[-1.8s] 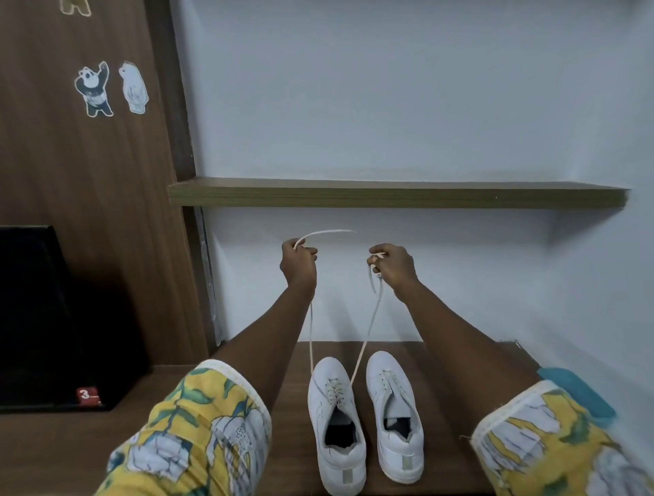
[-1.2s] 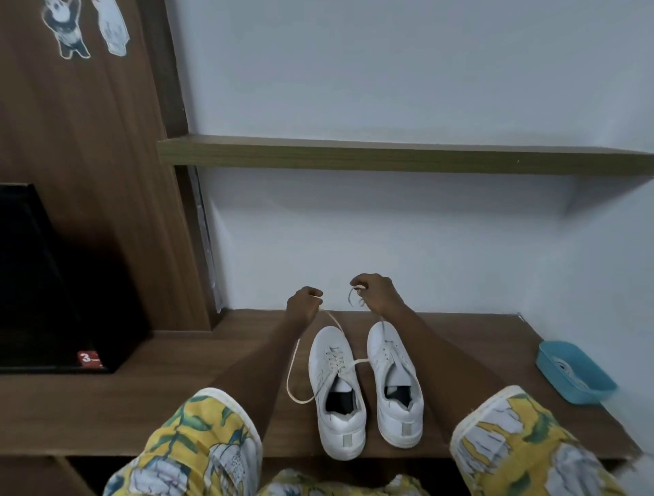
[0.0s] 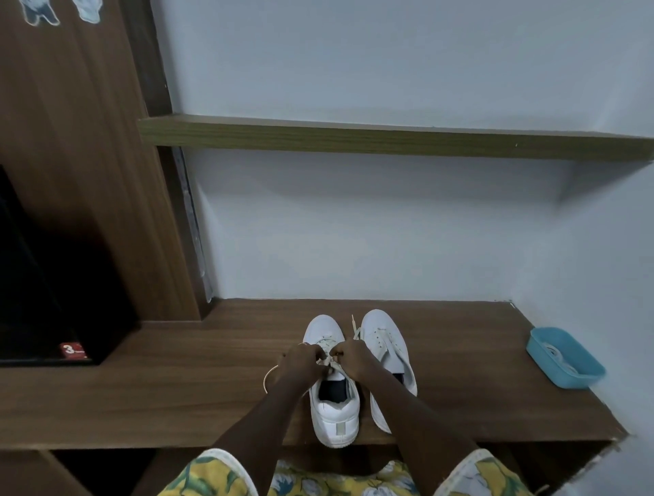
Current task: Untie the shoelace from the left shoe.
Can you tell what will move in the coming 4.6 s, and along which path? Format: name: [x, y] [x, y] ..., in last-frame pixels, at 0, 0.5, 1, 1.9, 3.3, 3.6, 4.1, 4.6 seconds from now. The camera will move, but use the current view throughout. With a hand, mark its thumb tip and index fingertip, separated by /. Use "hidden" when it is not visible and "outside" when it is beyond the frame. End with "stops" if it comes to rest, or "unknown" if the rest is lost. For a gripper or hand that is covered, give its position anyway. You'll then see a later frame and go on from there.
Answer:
left hand: [328, 364]/[322, 355] [319, 358]/[315, 362] [316, 367]/[317, 372] [321, 363]/[314, 370] [319, 364]/[322, 364] [316, 371]/[316, 362] [321, 371]/[307, 356] [323, 370]/[315, 379]
right hand: [342, 352]/[332, 350] [339, 361]/[329, 355] [328, 357]/[330, 354] [339, 350]/[339, 363] [336, 353]/[328, 346] [339, 347]/[337, 350] [353, 344]/[345, 333] [350, 345]/[352, 345]

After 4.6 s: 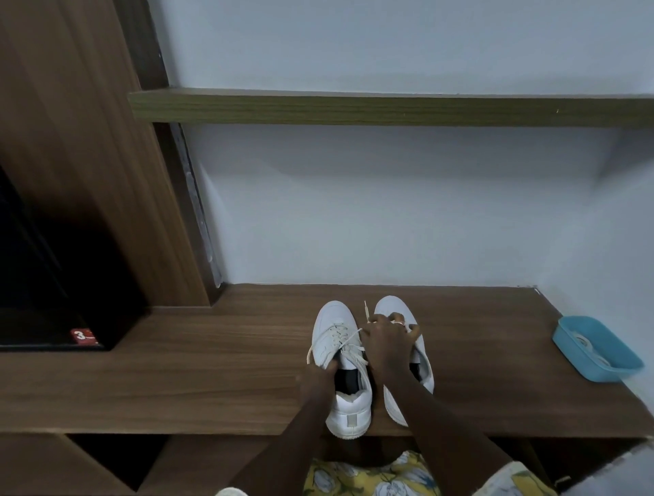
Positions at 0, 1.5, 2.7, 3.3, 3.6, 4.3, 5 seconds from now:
white shoelace: [347, 342] [343, 340] [357, 346] [363, 339] [366, 344] [356, 345] [351, 345]
left hand: [334, 360]/[326, 368] [326, 361]/[337, 340] [327, 361]/[331, 338] [337, 356]/[342, 336] [336, 346]/[337, 349] [329, 346]/[333, 339] [319, 346]/[320, 343]
right hand: [363, 335]/[365, 334] [360, 384]/[354, 370] [384, 330]/[381, 331] [366, 347]/[370, 354] [349, 376]/[362, 379] [359, 359]/[363, 359] [359, 360]/[362, 361]

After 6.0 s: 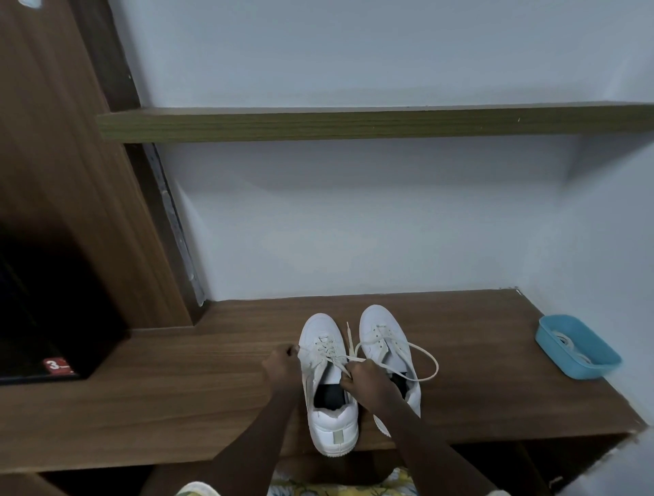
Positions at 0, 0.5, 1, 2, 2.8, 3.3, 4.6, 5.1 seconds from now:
left hand: [291, 349]/[295, 350] [311, 352]/[308, 339] [324, 353]/[325, 357] [320, 355]/[323, 350] [276, 365]/[282, 363] [328, 357]/[329, 355] [325, 355]/[329, 353] [334, 363]/[324, 350]

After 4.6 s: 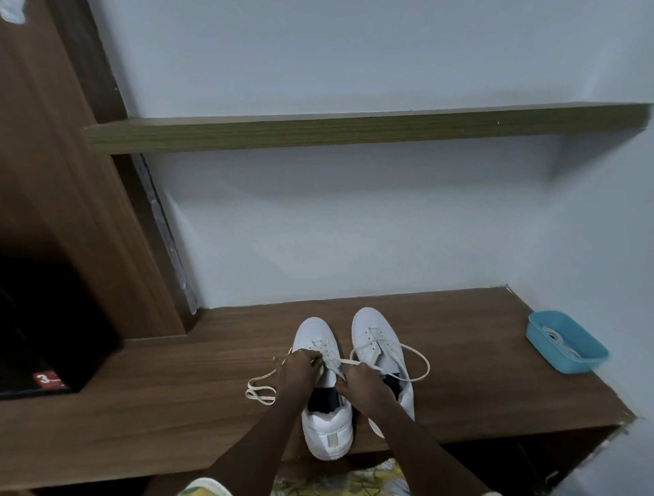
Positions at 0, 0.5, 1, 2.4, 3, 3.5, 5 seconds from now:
left hand: [318, 358]/[322, 356] [327, 366]/[317, 354] [315, 351]/[316, 352] [292, 355]/[291, 345] [302, 376]/[302, 372] [302, 352]/[303, 351] [306, 355]/[304, 370]

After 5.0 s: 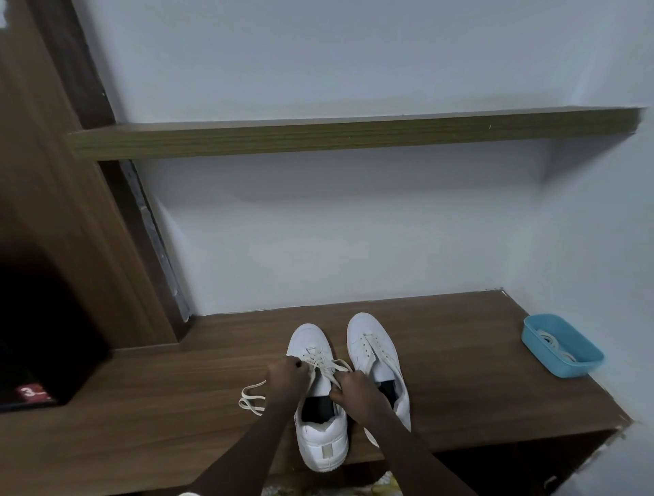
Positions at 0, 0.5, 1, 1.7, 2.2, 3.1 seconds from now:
left hand: [300, 363]/[298, 379] [289, 372]/[288, 357] [305, 368]/[307, 368] [292, 355]/[293, 352] [287, 362]/[287, 363] [283, 365]/[286, 366]
right hand: [337, 382]/[340, 382] [336, 384]/[340, 383] [335, 383]/[341, 385] [335, 384]/[330, 366] [322, 363]/[331, 381] [343, 340]/[343, 332]

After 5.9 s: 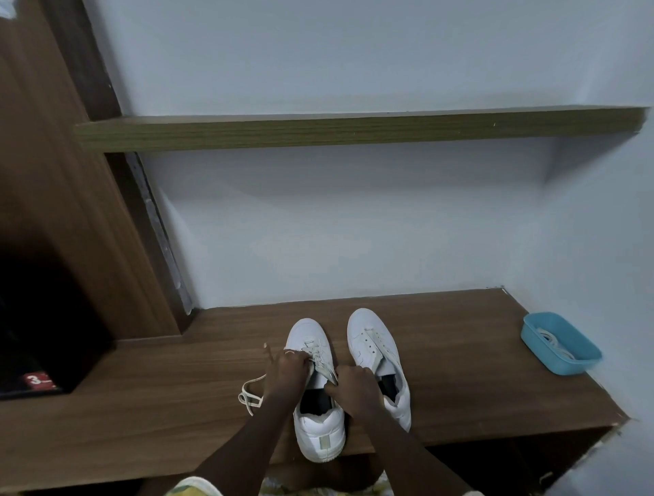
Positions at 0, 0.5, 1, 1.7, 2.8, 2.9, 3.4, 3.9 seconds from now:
white shoelace: [310, 355] [299, 357] [284, 360] [305, 356] [310, 354] [311, 354] [306, 355] [313, 356]
left hand: [308, 357]/[307, 357] [282, 362]/[294, 368] [281, 369]/[288, 366] [313, 371]/[309, 368] [300, 364]/[297, 372] [299, 367]/[298, 371] [297, 368]/[297, 366] [304, 367]/[298, 375]
right hand: [328, 378]/[339, 378] [327, 383]/[338, 385] [329, 381]/[340, 389] [323, 359]/[317, 352] [329, 358]/[328, 358] [333, 358]/[327, 359] [319, 353]/[314, 348] [356, 344]/[354, 347]

